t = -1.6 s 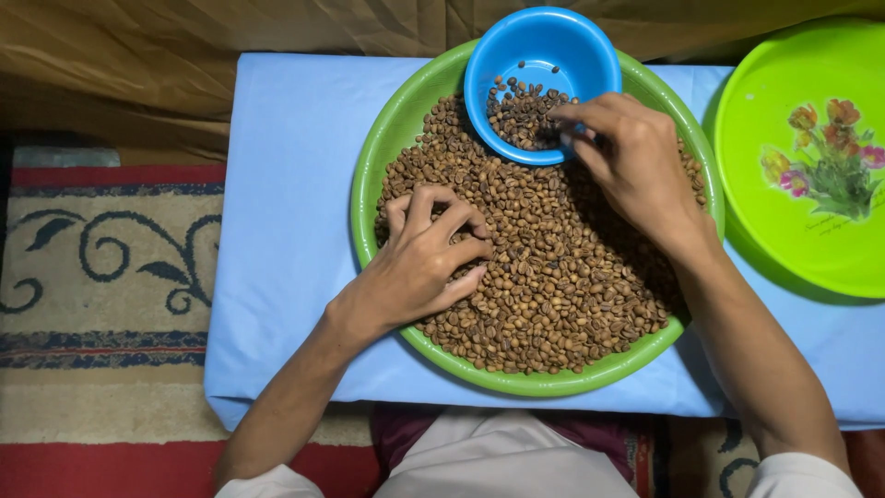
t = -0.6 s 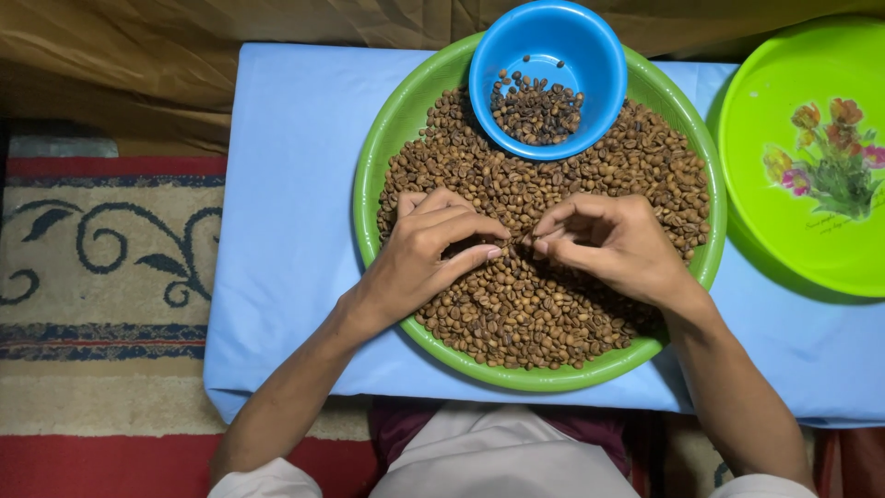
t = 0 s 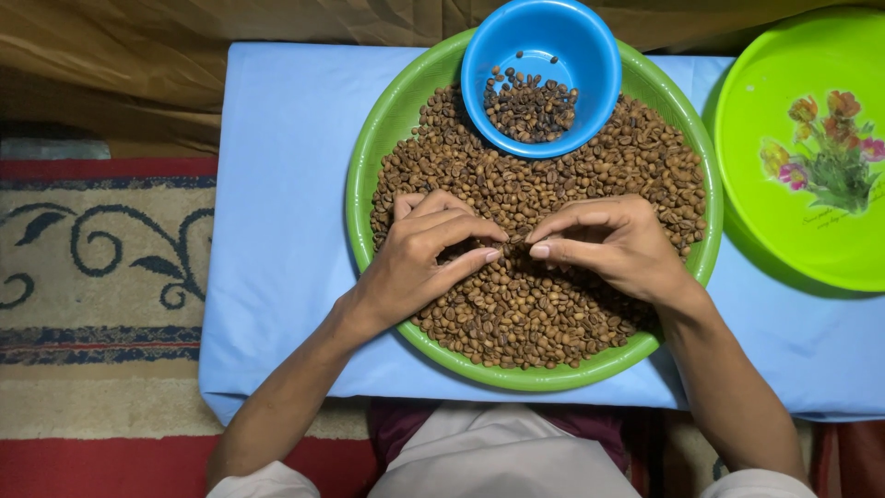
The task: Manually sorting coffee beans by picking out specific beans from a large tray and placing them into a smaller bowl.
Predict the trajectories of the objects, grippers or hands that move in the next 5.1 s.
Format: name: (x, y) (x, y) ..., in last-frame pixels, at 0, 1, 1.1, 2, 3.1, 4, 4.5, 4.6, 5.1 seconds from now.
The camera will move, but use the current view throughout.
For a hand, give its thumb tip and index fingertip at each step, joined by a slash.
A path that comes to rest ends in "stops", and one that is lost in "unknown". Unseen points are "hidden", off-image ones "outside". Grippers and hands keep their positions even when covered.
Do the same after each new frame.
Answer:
dark coffee bean: (517, 243) (519, 236) (513, 238) (497, 248) hidden hidden hidden hidden hidden
left hand: (496, 252)/(502, 238) (499, 249)/(505, 232) (497, 248)/(504, 233) (502, 253)/(498, 239) (532, 111)/(538, 93) (565, 266)/(583, 229) (524, 236)/(537, 225) (523, 235)/(528, 222) (505, 224)/(525, 216)
right hand: (541, 253)/(535, 243) (545, 231)/(533, 226) (542, 241)/(530, 229) (537, 256)/(538, 234) (623, 208)/(619, 188) (623, 227)/(614, 203) (582, 248)/(575, 243) (573, 240)/(564, 238) (596, 223)/(581, 223)

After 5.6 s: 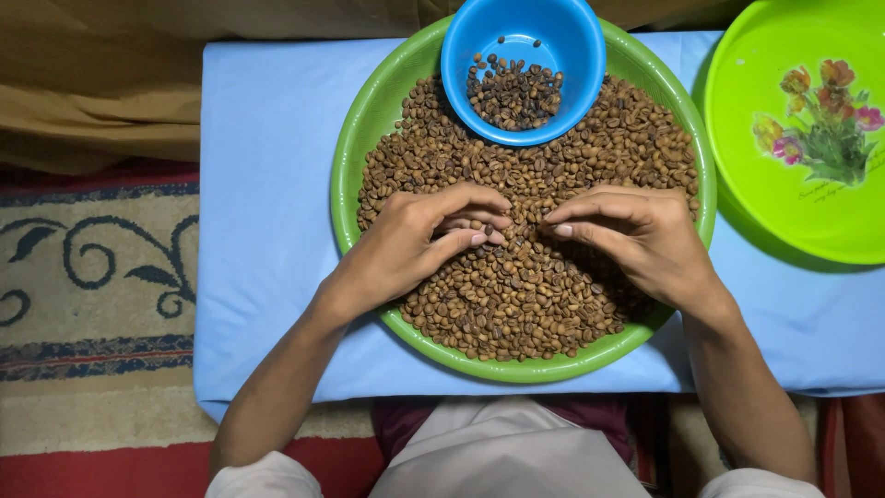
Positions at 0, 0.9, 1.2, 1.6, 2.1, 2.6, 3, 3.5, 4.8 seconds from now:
dark coffee bean: hidden hidden hidden hidden hidden hidden (545, 221) (530, 99) hidden
left hand: (482, 236)/(512, 205) (487, 237)/(503, 217) (485, 236)/(501, 219) (484, 230)/(500, 216) (485, 232)/(501, 218) (486, 234)/(501, 218) (487, 236)/(500, 226) (476, 234)/(494, 202) (474, 218)/(487, 211)
right hand: (565, 232)/(551, 223) (542, 243)/(533, 233) (547, 242)/(534, 232) (554, 239)/(549, 226) (540, 244)/(540, 228) (535, 241)/(533, 234) (556, 229)/(549, 219) (552, 109)/(531, 85) (535, 233)/(527, 230)

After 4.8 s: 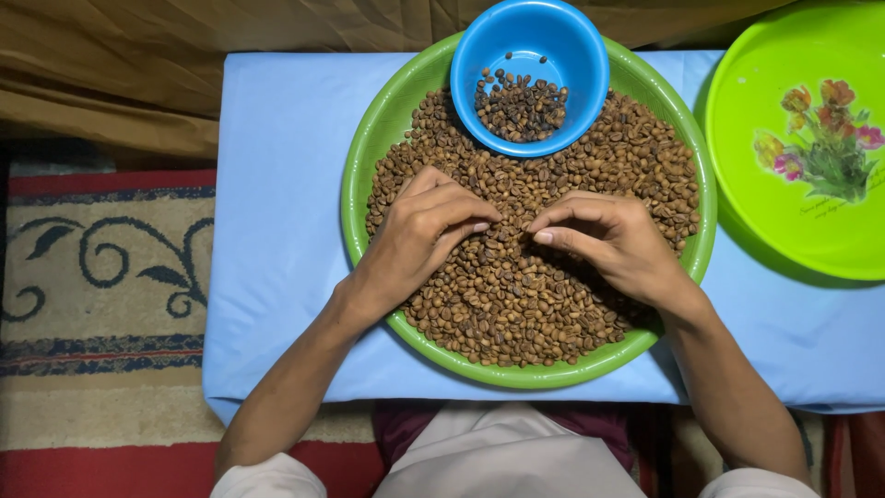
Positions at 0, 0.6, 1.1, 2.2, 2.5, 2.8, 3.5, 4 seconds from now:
left hand: (483, 221)/(496, 216) (503, 243)/(508, 224) (497, 240)/(498, 236) (515, 103)/(516, 96) (510, 106)/(528, 82) (554, 297)/(563, 236) (518, 259)/(528, 214) (503, 229)/(504, 220)
right hand: (543, 238)/(534, 235) (544, 235)/(533, 224) (541, 237)/(534, 223) (605, 161)/(600, 138) (645, 234)/(656, 194) (591, 257)/(606, 206) (621, 174)/(639, 141) (539, 221)/(525, 202)

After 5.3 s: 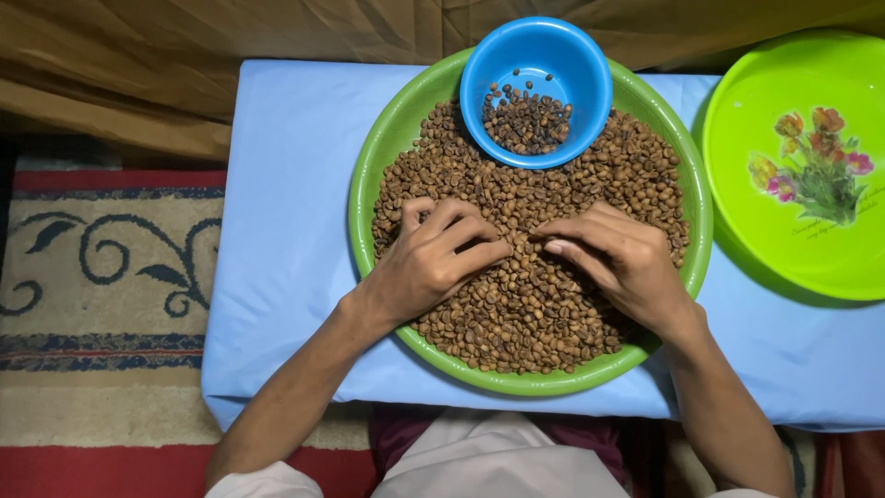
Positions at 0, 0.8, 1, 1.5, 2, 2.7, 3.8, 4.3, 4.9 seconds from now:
left hand: (500, 257)/(509, 251) (507, 270)/(511, 258) (505, 268)/(514, 254) (509, 269)/(522, 256) (507, 270)/(520, 254) (509, 271)/(523, 255) (516, 278)/(522, 262) (517, 283)/(522, 270) (519, 274)/(526, 258)
right hand: (551, 243)/(541, 232) (559, 244)/(550, 235) (548, 268)/(546, 256) (565, 276)/(557, 263) (575, 292)/(560, 267) (575, 258)/(571, 243) (553, 273)/(542, 269) (554, 277)/(550, 266) (553, 261)/(541, 257)

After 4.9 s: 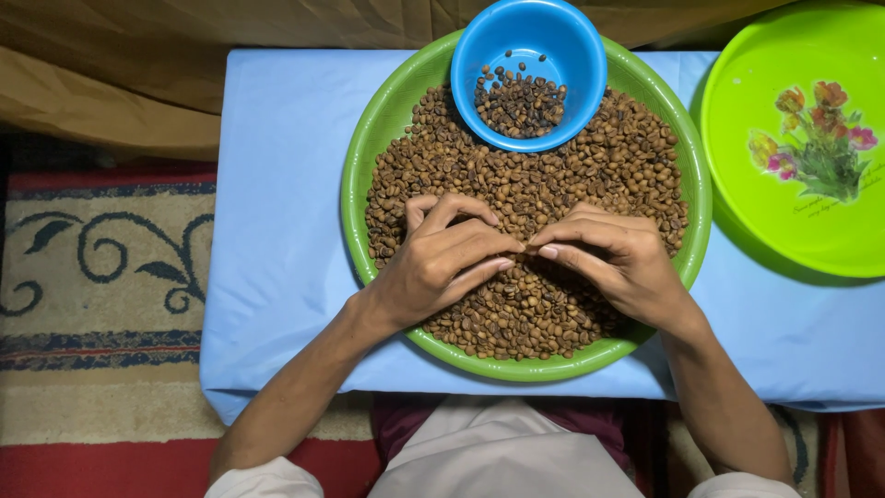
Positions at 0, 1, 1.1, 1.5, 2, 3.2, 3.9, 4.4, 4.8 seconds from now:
left hand: (512, 264)/(519, 248) (511, 264)/(521, 247) (511, 263)/(519, 246) (515, 269)/(515, 253) (500, 249)/(512, 237) (488, 233)/(495, 230) (453, 214)/(461, 205) (458, 223)/(470, 207) (459, 228)/(472, 220)
right hand: (546, 249)/(534, 246) (539, 259)/(532, 253) (540, 259)/(532, 253) (537, 269)/(541, 255) (550, 238)/(540, 225) (536, 249)/(532, 236) (492, 239)/(495, 229) (510, 240)/(507, 224) (512, 239)/(512, 230)

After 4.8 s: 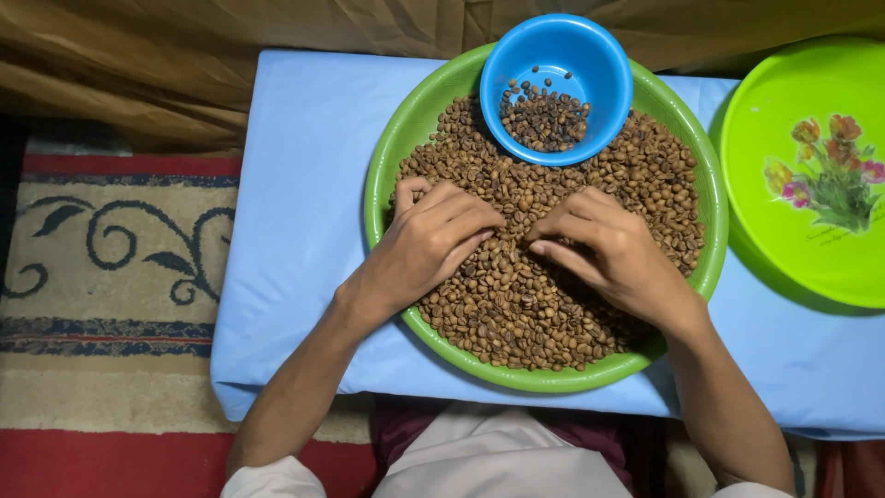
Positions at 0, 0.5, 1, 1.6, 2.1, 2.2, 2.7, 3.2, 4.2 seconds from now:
left hand: (488, 231)/(501, 224) (496, 235)/(506, 227) (497, 230)/(508, 221) (501, 237)/(509, 226) (502, 238)/(510, 228) (503, 244)/(513, 233) (520, 264)/(525, 247) (521, 266)/(523, 254) (506, 237)/(522, 213)
right hand: (539, 246)/(538, 237) (549, 240)/(541, 235) (536, 267)/(532, 257) (539, 274)/(540, 264) (530, 289)/(537, 285) (554, 253)/(546, 246) (551, 255)/(542, 243) (556, 261)/(549, 249) (583, 178)/(575, 162)

